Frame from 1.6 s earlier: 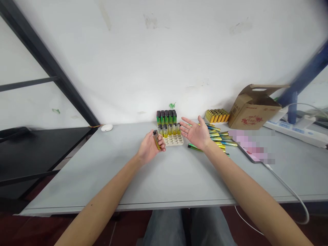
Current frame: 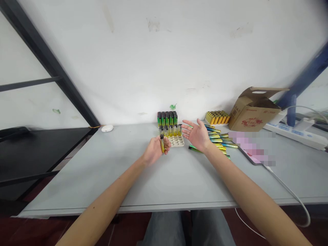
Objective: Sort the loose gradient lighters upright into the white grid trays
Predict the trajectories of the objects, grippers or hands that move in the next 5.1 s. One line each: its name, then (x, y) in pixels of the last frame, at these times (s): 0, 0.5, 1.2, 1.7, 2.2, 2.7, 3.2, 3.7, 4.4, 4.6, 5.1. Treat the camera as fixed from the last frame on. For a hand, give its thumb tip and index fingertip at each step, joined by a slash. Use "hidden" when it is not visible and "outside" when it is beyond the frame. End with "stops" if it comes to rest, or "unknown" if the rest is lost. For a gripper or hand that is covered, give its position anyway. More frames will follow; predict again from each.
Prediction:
silver-gold gradient lighter: (162, 143) (165, 144) (169, 142) (175, 129) (171, 133) stops
silver-gold gradient lighter: hidden hidden hidden hidden hidden hidden hidden (193, 136) (191, 136) (185, 131) (164, 137)
left hand: (161, 136)/(167, 142) (168, 138)/(171, 142) (171, 143)/(176, 142) (165, 139)/(169, 140) (159, 137)/(163, 139) (160, 138)/(163, 140) (163, 146)/(159, 139) (163, 147)/(160, 141) (162, 145)/(158, 136) (160, 138)/(161, 133) (165, 135)/(166, 135)
right hand: (196, 118)/(184, 121) (186, 123)/(179, 125) (172, 137)/(170, 131) (178, 129)/(180, 125) (175, 134)/(173, 130) (175, 133)/(172, 129) (180, 130)/(177, 121) (198, 137)/(191, 137) (193, 137)/(189, 137) (186, 135)/(183, 132) (171, 138)/(171, 132)

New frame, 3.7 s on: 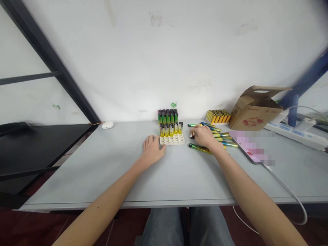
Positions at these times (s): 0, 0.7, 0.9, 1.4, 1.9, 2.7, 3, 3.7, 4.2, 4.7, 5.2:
silver-gold gradient lighter: (193, 135) (191, 135) (186, 129) (165, 134) (158, 136) (161, 141) (161, 142) (164, 141) (166, 141) (166, 141) (179, 126)
left hand: (163, 144)/(160, 138) (163, 142)/(159, 134) (160, 135)/(161, 131) (166, 133)/(167, 132) (156, 128)/(164, 133) (162, 136)/(163, 140) (162, 136)/(163, 141) (164, 134)/(167, 139) (173, 141)/(172, 143) (175, 145)/(172, 147) (167, 141)/(168, 140)
right hand: (198, 135)/(191, 135) (193, 136)/(189, 135) (186, 133)/(183, 130) (172, 135)/(172, 130) (200, 116)/(186, 119) (203, 116)/(187, 118) (202, 116)/(187, 118) (202, 115)/(189, 120) (189, 121)/(182, 124) (170, 139)/(168, 135) (184, 125)/(185, 121)

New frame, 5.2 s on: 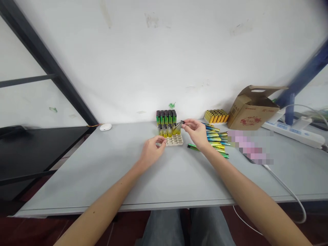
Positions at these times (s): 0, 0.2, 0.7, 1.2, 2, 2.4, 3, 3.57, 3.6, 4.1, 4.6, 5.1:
green-yellow gradient lighter: (219, 154) (219, 154) (219, 154) (216, 153) (211, 152) (202, 143) (196, 132) (191, 137) stops
right hand: (182, 125)/(184, 122) (180, 129)/(181, 126) (180, 131)/(176, 127) (193, 126)/(189, 123) (209, 152)/(208, 151) (203, 138)/(200, 138) (196, 133)/(195, 128) (207, 132)/(202, 128) (210, 131)/(205, 127) (208, 133)/(203, 130) (213, 138)/(210, 134) (211, 133)/(211, 132)

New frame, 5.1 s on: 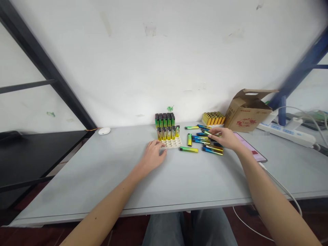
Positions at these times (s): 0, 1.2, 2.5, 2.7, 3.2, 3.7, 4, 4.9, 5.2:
silver-gold gradient lighter: (211, 135) (197, 133) (172, 142) (168, 143) (160, 141) (159, 146) stops
left hand: (165, 150)/(165, 148) (164, 150)/(165, 148) (173, 149)/(174, 146) (171, 147)/(172, 149) (165, 139)/(166, 141) (159, 136)/(162, 145) (160, 140)/(161, 145) (157, 137)/(161, 146) (159, 137)/(164, 144)
right hand: (209, 135)/(209, 134) (198, 134)/(196, 133) (171, 144)/(167, 144) (171, 142)/(165, 135) (199, 121)/(186, 123) stops

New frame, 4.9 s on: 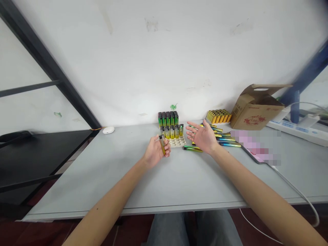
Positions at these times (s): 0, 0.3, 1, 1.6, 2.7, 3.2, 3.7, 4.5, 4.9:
silver-gold gradient lighter: (162, 146) (164, 146) (171, 145) (173, 146) (182, 132) stops
green-yellow gradient lighter: (193, 139) (193, 139) (193, 139) (193, 139) (193, 139) (193, 139) (193, 139) (191, 138) (199, 124)
left hand: (160, 136)/(164, 145) (162, 136)/(168, 143) (174, 145)/(176, 145) (177, 149)/(180, 147) (162, 142)/(161, 139) (163, 145)/(160, 139) (164, 146)/(163, 145) stops
right hand: (203, 119)/(189, 123) (202, 119)/(189, 123) (184, 132)/(180, 131) (175, 142)/(175, 137) (187, 132)/(184, 127) (192, 130)/(188, 126) (195, 132)/(195, 132) (190, 139)/(192, 139) (195, 125)/(195, 126)

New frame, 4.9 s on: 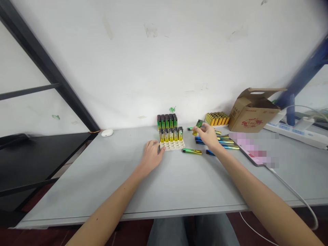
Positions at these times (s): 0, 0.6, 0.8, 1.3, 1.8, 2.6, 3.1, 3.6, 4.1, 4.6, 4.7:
green-yellow gradient lighter: (197, 127) (188, 139) (189, 139) (193, 142) stops
blue-gold gradient lighter: hidden hidden hidden (205, 142) (203, 141) (197, 136) (194, 135) (183, 145) (171, 146) (159, 144) (159, 145)
left hand: (163, 148)/(162, 148) (164, 147)/(162, 148) (164, 146)/(162, 149) (163, 147)/(162, 149) (163, 147)/(162, 149) (164, 148)/(162, 148) (164, 149)/(161, 147) (175, 151)/(176, 146) (176, 149)/(177, 151) (155, 134)/(163, 144) (156, 134)/(161, 146)
right hand: (194, 128)/(194, 129) (187, 137)/(188, 137) (188, 137)/(189, 139) (212, 121)/(209, 123) (201, 144)/(201, 142) (192, 127)/(189, 129) (196, 126)/(186, 130) (183, 140)/(181, 138) (184, 135)/(176, 136) (196, 126)/(189, 129) (195, 126)/(188, 130)

